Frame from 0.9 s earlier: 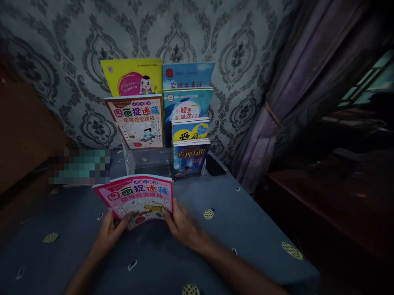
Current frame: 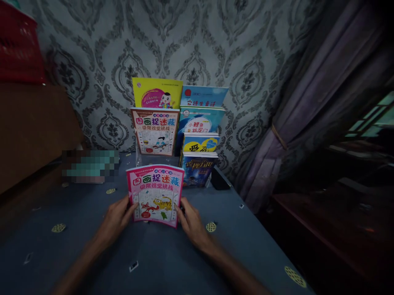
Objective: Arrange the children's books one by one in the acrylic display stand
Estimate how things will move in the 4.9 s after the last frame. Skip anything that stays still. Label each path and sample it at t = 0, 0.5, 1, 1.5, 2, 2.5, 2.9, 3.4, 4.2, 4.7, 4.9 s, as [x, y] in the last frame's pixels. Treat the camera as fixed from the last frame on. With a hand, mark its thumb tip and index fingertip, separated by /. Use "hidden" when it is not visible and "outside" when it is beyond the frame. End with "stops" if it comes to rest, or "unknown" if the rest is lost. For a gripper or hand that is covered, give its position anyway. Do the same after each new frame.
pink hide-and-seek picture book: [156, 196] [154, 160] [154, 109] [154, 119] [154, 126] [155, 132] stops
left hand: [137, 203]/[138, 203] [137, 169]/[135, 170] [135, 126]/[132, 129] [137, 130]/[134, 134] [138, 135]/[136, 138] [141, 139]/[135, 133] [139, 128]/[138, 131] [139, 126]/[138, 130] [138, 128]/[137, 129] stops
right hand: [176, 206]/[173, 208] [176, 172]/[174, 172] [177, 125]/[174, 122] [177, 129]/[173, 127] [178, 130]/[173, 128] [180, 128]/[176, 126] [179, 127]/[177, 121] [176, 131]/[171, 125] [166, 142]/[164, 137] [167, 145]/[164, 138] [166, 146]/[166, 137]

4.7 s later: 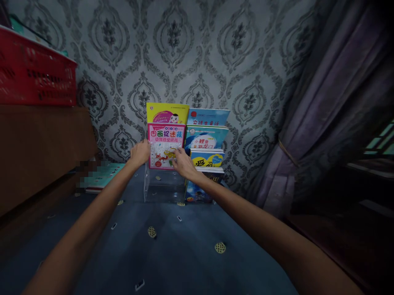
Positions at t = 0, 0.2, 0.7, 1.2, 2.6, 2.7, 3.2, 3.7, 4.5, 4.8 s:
left hand: [149, 144]/[148, 145] [149, 144]/[148, 143] [148, 142]/[149, 143] [148, 142]/[148, 143] [156, 138]/[161, 130] [155, 139]/[161, 130] [155, 140]/[162, 132] [154, 140]/[162, 133] [154, 142]/[160, 127] [139, 179]/[142, 165]
right hand: [174, 160]/[172, 153] [174, 160]/[173, 152] [172, 164]/[172, 155] [171, 166]/[171, 158] [170, 166]/[168, 161] [171, 167]/[168, 162] [165, 188]/[160, 182] [162, 199]/[157, 194] [164, 196]/[159, 191] [162, 219]/[157, 216]

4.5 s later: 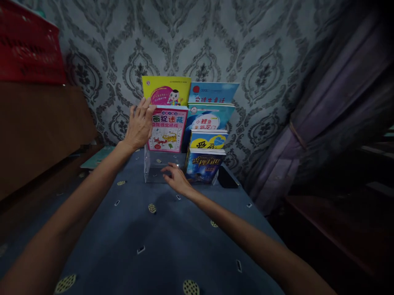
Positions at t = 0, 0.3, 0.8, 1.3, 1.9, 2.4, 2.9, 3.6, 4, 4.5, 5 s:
teal Journey to the West book: [98, 158] [98, 158] [104, 157] [105, 157] [105, 159] [80, 145] [61, 152] [81, 168] [104, 192] [126, 210] [134, 226]
black book with red lettering: hidden hidden hidden hidden [107, 165] [107, 165] [96, 163] [114, 158] [108, 161] stops
left hand: [151, 122]/[157, 105] [138, 160]/[140, 147] [107, 169]/[108, 163] [104, 165]/[102, 167] [105, 165]/[102, 166] [67, 140]/[71, 145] [36, 148]/[39, 153] [58, 169]/[59, 176] [115, 200]/[119, 202] [134, 207]/[136, 196] [135, 199]/[138, 193]
right hand: [163, 177]/[158, 172] [162, 198]/[157, 195] [162, 204]/[156, 204] [161, 205]/[156, 204] [161, 205]/[155, 205] [115, 174]/[115, 171] [112, 171]/[112, 170] [119, 163]/[120, 160] [129, 174]/[122, 183] [138, 203]/[140, 199] [153, 216]/[160, 217]

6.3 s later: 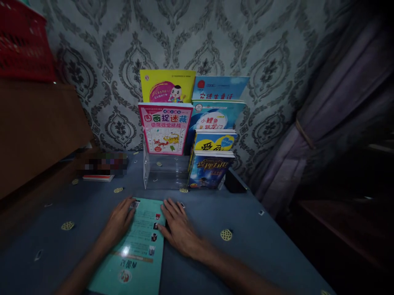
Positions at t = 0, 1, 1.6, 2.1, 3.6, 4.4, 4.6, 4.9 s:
teal Journey to the West book: [134, 247] [135, 248] [133, 248] [133, 248] [162, 207] [157, 235] [158, 243] [158, 243]
left hand: [133, 208]/[136, 200] [133, 208]/[137, 201] [124, 206]/[131, 199] [122, 207]/[130, 200] [125, 217]/[141, 216] [137, 219]/[142, 218] [131, 202]/[132, 205] [116, 173]/[113, 166]
right hand: [157, 226]/[159, 206] [146, 292]/[133, 269] outside/[133, 269] outside/[134, 272] [180, 204]/[172, 201] [177, 201]/[176, 199] [178, 207]/[178, 205] [179, 207]/[177, 205]

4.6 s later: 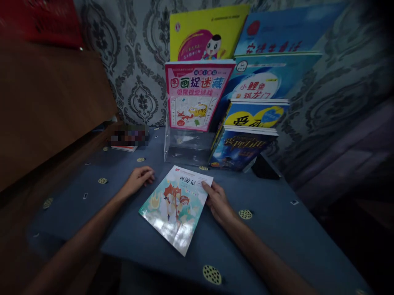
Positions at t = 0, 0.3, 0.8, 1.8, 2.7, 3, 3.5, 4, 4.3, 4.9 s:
teal Journey to the West book: [177, 207] [177, 207] [178, 206] [176, 205] [171, 206] [172, 206] [179, 206] [178, 205] [175, 204] [165, 196]
black book with red lettering: [128, 138] [130, 135] [132, 124] [131, 134] stops
left hand: [153, 171]/[153, 174] [140, 145]/[137, 138] [133, 125]/[130, 126] [170, 179]/[173, 173] [170, 178]/[174, 172] [169, 182]/[171, 175] [162, 193]/[166, 185] [181, 198]/[181, 188] [201, 212]/[196, 185] [192, 203]/[188, 195]
right hand: [199, 181]/[198, 180] [200, 180]/[197, 179] [201, 179]/[197, 179] [198, 184]/[196, 183] [195, 185]/[187, 177] [203, 189]/[194, 180] [204, 191]/[200, 184] [210, 187]/[204, 181] [211, 188]/[206, 174] [207, 194]/[201, 186]

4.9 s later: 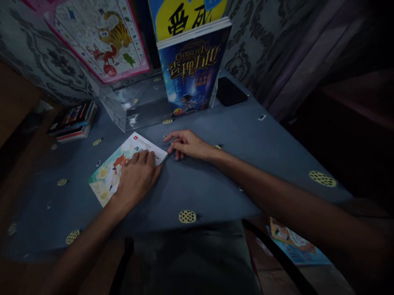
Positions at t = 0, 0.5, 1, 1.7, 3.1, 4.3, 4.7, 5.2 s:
left hand: [159, 164]/[155, 158] [157, 161]/[155, 156] [159, 164]/[156, 157] [120, 183]/[120, 170] [126, 200]/[135, 189] [119, 176]/[124, 162] [119, 156]/[121, 145] [117, 155]/[120, 145]
right hand: [171, 148]/[162, 143] [172, 147]/[162, 143] [165, 146]/[159, 148] [156, 144]/[150, 150] [141, 188]/[125, 194] [136, 212]/[136, 213] [138, 178]/[134, 166] [140, 166]/[139, 146]

